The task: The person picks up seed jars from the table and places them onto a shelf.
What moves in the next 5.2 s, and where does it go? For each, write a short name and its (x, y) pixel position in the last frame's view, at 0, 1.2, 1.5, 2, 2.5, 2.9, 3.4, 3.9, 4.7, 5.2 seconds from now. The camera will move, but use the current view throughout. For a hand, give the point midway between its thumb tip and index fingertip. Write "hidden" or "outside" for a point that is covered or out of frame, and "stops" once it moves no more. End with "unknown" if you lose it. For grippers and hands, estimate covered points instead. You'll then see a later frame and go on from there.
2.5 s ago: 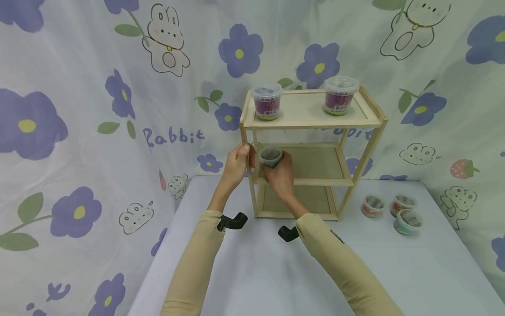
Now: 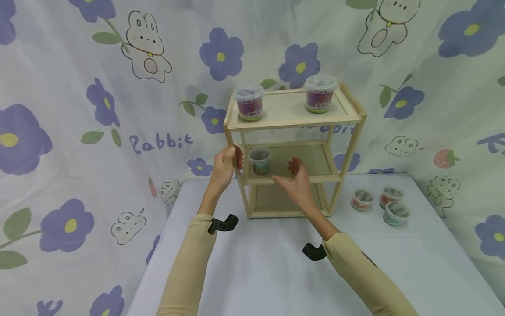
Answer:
right hand: (276, 167) (327, 212) (356, 209) (400, 208) (392, 212) (394, 213) (394, 214) (394, 215) (395, 220) (384, 212)

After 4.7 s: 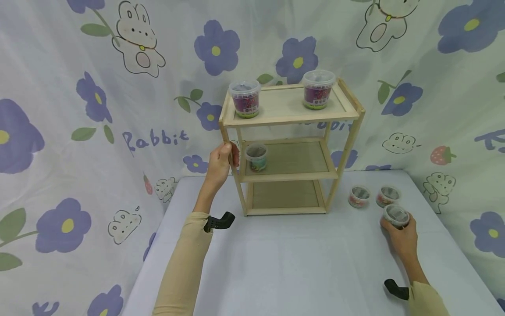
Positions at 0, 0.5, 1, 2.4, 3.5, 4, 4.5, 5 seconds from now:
seed jar with teal label: (396, 217) (387, 210) (377, 203) (333, 177) (314, 153) stops
right hand: (391, 217) (381, 210) (370, 203) (326, 177) (308, 151) stops

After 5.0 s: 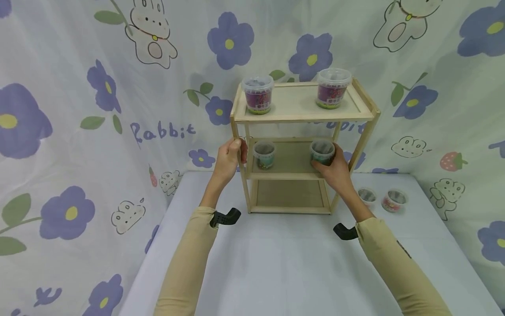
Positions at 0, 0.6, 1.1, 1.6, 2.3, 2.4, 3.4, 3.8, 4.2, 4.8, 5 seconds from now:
right hand: (317, 152) (319, 153) (321, 158) (323, 169) (338, 179) (342, 181) (365, 188) (363, 190) (364, 191) (363, 197) (361, 198)

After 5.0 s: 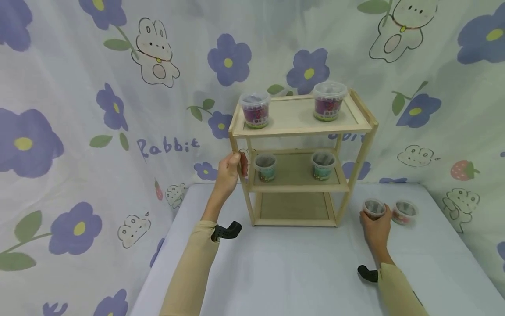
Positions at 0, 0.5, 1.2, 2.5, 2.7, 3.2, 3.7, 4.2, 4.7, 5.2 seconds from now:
small seed jar with pink label: (373, 210) (373, 210) (374, 218) (364, 233) (357, 232) (335, 227) (310, 216) (282, 205) (268, 201) (266, 201)
right hand: (368, 209) (367, 209) (367, 216) (359, 232) (352, 231) (330, 226) (304, 214) (276, 203) (262, 199) (259, 201)

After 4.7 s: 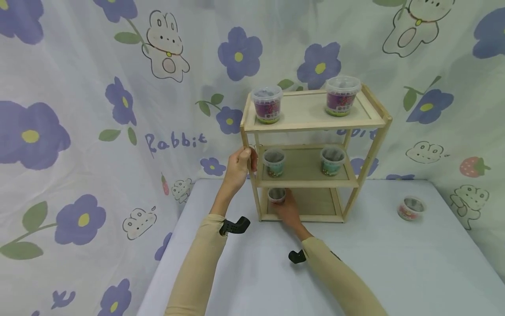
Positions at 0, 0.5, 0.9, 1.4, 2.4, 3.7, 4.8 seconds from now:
right hand: (269, 195) (266, 197) (267, 197) (269, 198) (287, 210) (334, 226) (408, 203)

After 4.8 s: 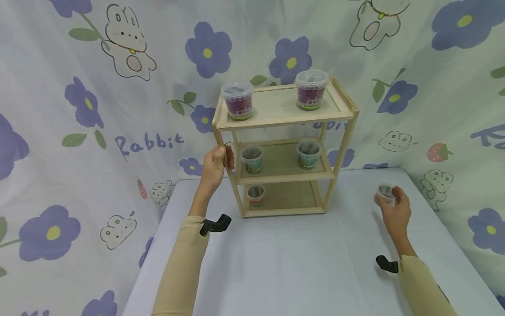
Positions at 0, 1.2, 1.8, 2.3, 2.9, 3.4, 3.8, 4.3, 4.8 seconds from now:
small seed jar with red label: (385, 193) (388, 193) (388, 193) (387, 195) (387, 204) (388, 213) (376, 218) (358, 216) (331, 214)
right hand: (382, 192) (386, 191) (384, 192) (383, 194) (383, 203) (382, 212) (370, 216) (351, 213) (324, 213)

